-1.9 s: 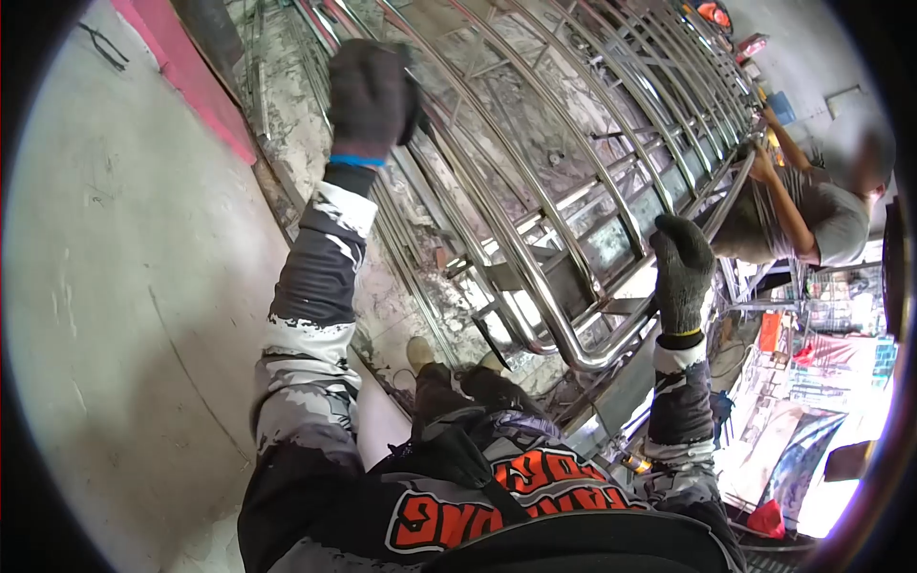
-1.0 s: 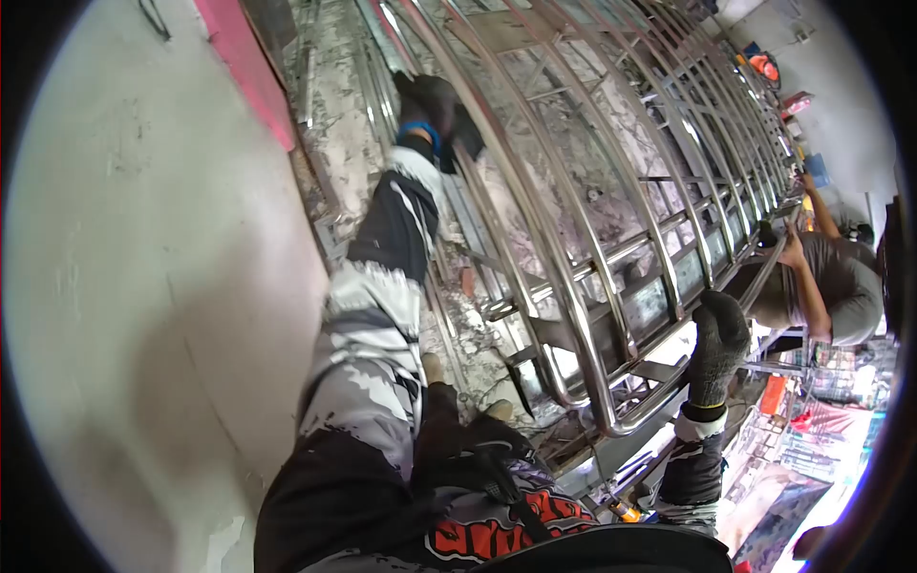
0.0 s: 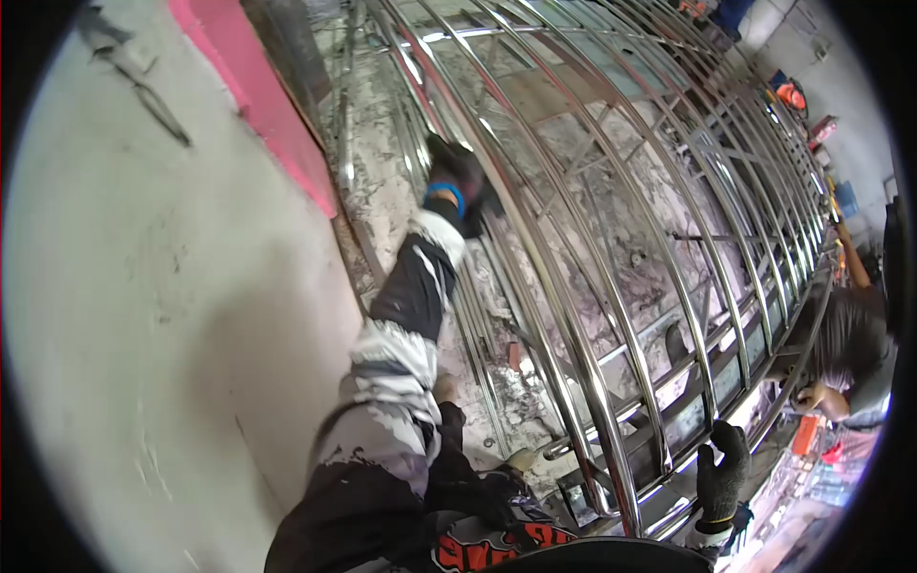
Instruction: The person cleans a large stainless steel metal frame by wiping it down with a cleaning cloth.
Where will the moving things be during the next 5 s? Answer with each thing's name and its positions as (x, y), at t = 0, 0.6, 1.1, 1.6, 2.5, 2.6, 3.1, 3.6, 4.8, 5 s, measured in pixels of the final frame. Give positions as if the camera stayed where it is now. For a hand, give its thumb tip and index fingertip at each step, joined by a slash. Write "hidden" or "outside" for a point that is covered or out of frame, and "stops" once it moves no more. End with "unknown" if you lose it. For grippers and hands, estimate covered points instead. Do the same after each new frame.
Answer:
dark cleaning cloth: (480, 198) (467, 205) (566, 416) (534, 452) (588, 464) (588, 464) (589, 455) (585, 476) (567, 429) (536, 373)
left hand: (450, 137)/(462, 143) (478, 177)/(469, 160) (565, 406)/(557, 376) (523, 462)/(517, 456) (568, 474)/(575, 462) (573, 467)/(575, 458) (576, 459)/(569, 450) (579, 471)/(572, 459) (582, 430)/(566, 404) (554, 364)/(538, 340)
right hand: (709, 451)/(717, 427) (737, 443)/(748, 428) (728, 454)/(738, 439) (722, 459)/(729, 445) (715, 464)/(719, 454) (713, 464)/(717, 453) (713, 466)/(716, 456) (715, 467)/(716, 460) (716, 477)/(723, 467) (735, 481)/(743, 467)

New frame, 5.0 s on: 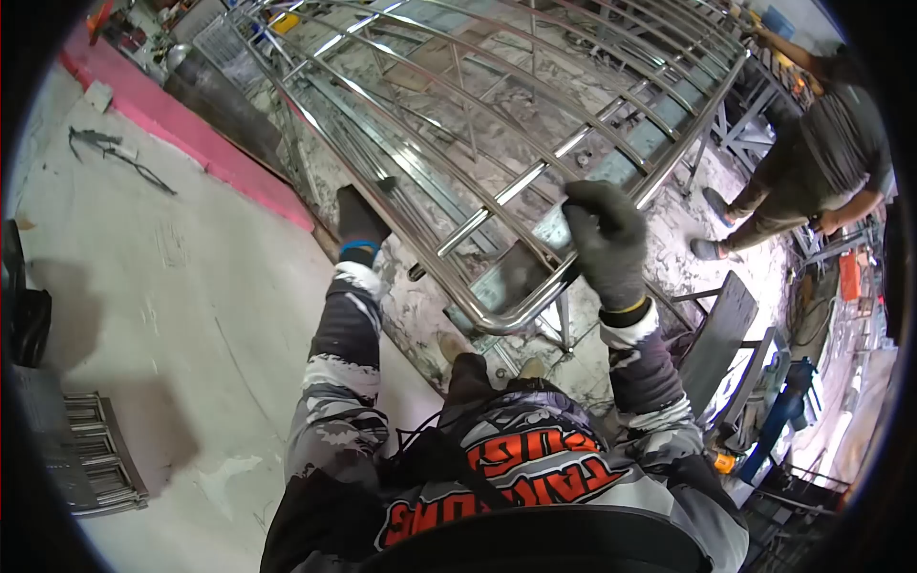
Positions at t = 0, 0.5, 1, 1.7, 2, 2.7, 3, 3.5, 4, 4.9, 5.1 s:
dark cleaning cloth: (378, 215) (515, 161) (521, 195) (476, 214) (424, 158) (354, 101) (410, 148) (311, 75) (473, 193) (487, 215) (445, 170)
left hand: (381, 200)/(370, 192) (491, 124)/(529, 69) (320, 84)/(331, 63) (312, 71)/(316, 58) (274, 58)/(294, 51) (286, 52)/(292, 45) (280, 46)/(284, 41) (283, 46)/(286, 43) (279, 44)/(281, 45) (283, 54)/(284, 52) (282, 55)/(285, 53)
right hand: (576, 210)/(577, 192) (510, 143)/(499, 122) (506, 214)/(523, 191) (486, 211)/(501, 211) (424, 160)/(439, 149) (350, 99)/(357, 104) (402, 153)/(412, 147) (313, 73)/(316, 76) (471, 202)/(482, 189) (482, 222)/(501, 224) (448, 187)/(466, 184)

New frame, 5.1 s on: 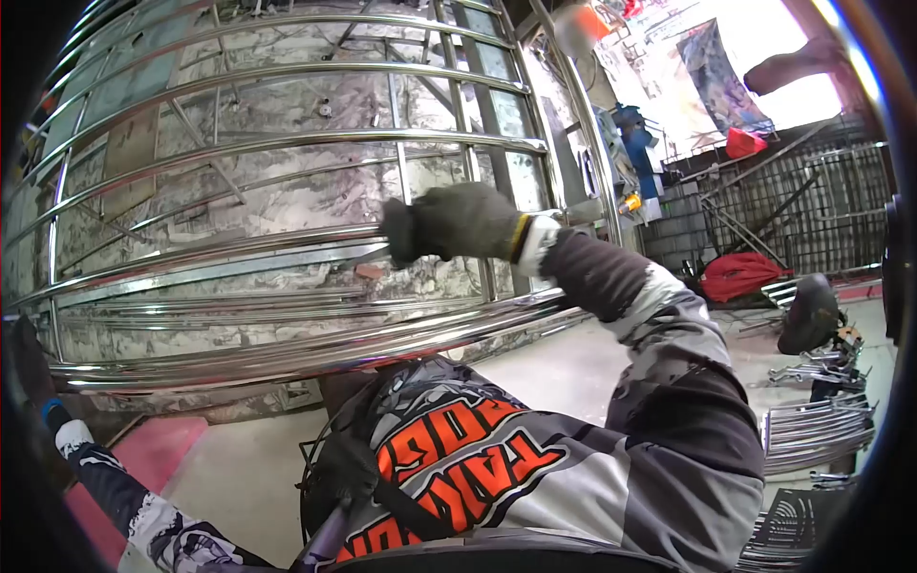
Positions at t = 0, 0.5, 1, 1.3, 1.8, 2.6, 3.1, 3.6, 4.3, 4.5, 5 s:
dark cleaning cloth: (401, 232) (316, 246) (524, 256) (479, 278) (491, 262) (508, 134) (358, 134) (522, 127) (488, 145) (347, 144) (455, 147)
right hand: (435, 244)/(443, 226) (350, 243)/(351, 224) (534, 243)/(536, 236) (490, 274)/(508, 280) (488, 263)/(487, 261) (505, 134)/(503, 123) (378, 131)/(380, 121) (533, 117)/(527, 114) (483, 153)/(476, 130) (380, 150)/(383, 134) (448, 145)/(447, 133)

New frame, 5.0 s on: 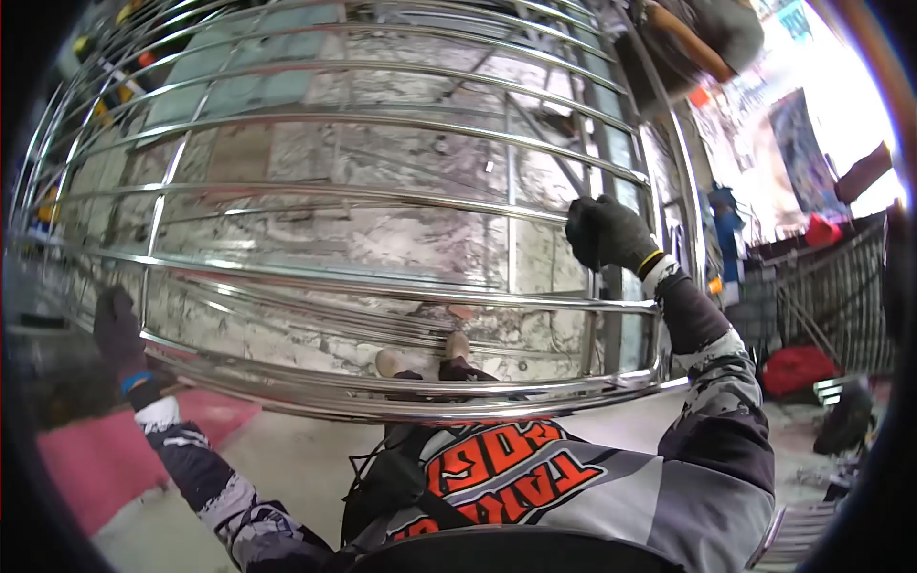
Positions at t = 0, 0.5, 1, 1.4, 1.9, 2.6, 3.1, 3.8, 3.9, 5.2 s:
dark cleaning cloth: (583, 233) (386, 203) (495, 216) (179, 195) (395, 196) (609, 173) (578, 167) (174, 135) (180, 133) (575, 112)
left hand: (116, 294)/(117, 293) (121, 291)/(122, 285) (130, 296)/(129, 286) (134, 296)/(132, 288) (132, 292)/(138, 295) (120, 292)/(124, 306) (121, 302)/(125, 301) (142, 309)/(137, 295) (140, 305)/(135, 294) (109, 295)/(113, 304)
right hand: (578, 230)/(578, 218) (401, 209)/(418, 198) (485, 237)/(514, 212) (184, 203)/(202, 195) (409, 211)/(418, 192) (627, 179)/(625, 165) (590, 169)/(589, 163) (177, 141)/(190, 130) (187, 137)/(198, 125) (580, 118)/(585, 107)

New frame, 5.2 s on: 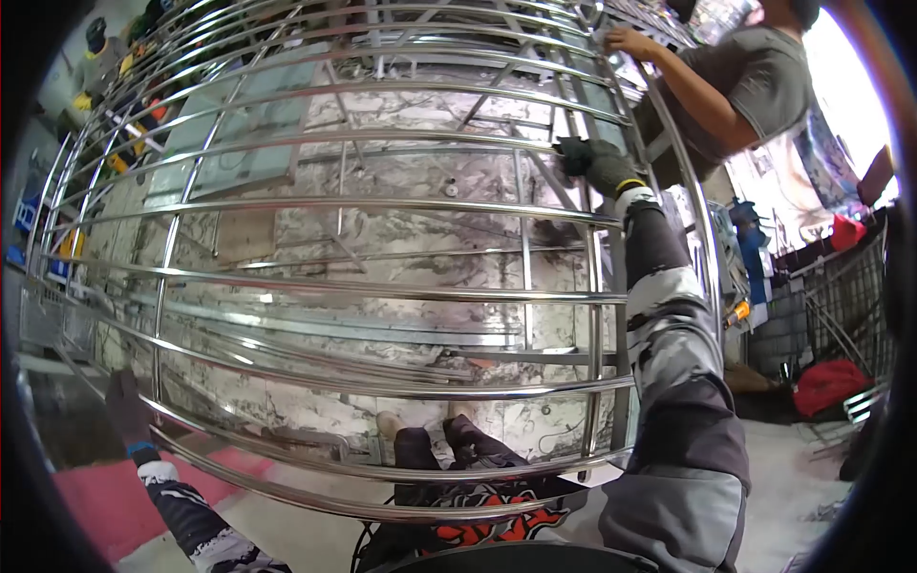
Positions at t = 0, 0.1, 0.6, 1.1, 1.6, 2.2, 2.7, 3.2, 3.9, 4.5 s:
dark cleaning cloth: (572, 158) (572, 156) (446, 136) (198, 161) (316, 141) (344, 138) (196, 157) (402, 143) (612, 170) (278, 284)
left hand: (123, 374)/(127, 379) (124, 376)/(127, 379) (145, 395)/(145, 384) (171, 405)/(159, 386) (168, 406)/(162, 396) (159, 397)/(153, 386) (150, 392)/(143, 376) (142, 381)/(143, 375) (135, 374)/(138, 376) (234, 462)/(182, 428)
right hand: (578, 164)/(583, 149) (567, 164)/(576, 152) (455, 141)/(458, 130) (215, 154)/(216, 144) (313, 152)/(329, 134) (348, 144)/(352, 131) (201, 160)/(204, 147) (399, 143)/(420, 128) (604, 160)/(602, 141) (262, 260)/(236, 255)

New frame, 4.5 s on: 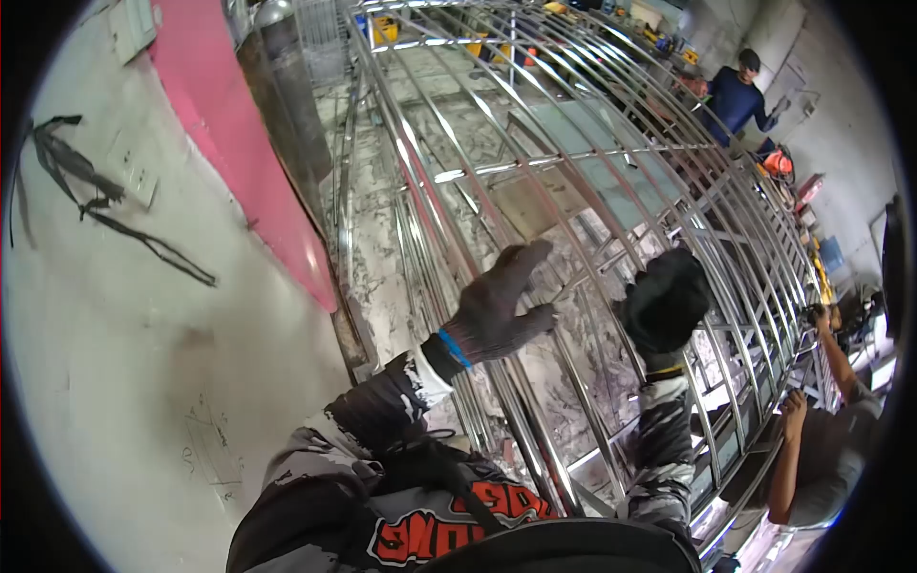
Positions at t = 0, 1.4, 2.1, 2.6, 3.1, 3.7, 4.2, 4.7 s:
dark cleaning cloth: (668, 298) (433, 277) (453, 290) (458, 278) (437, 268) (433, 264) (437, 262) (428, 259)
left hand: (545, 311)/(545, 256) (428, 248)/(448, 252) (457, 271)/(485, 275) (446, 255)/(462, 262) (470, 292)/(482, 288) (434, 234)/(438, 226) (439, 230)/(433, 225) (434, 230)/(448, 230)
right hand: (686, 287)/(663, 263) (493, 366)/(491, 316) (476, 324)/(497, 286) (479, 320)/(498, 288) (479, 323)/(494, 293) (475, 324)/(494, 302) (471, 315)/(487, 291) (464, 290)/(470, 281)

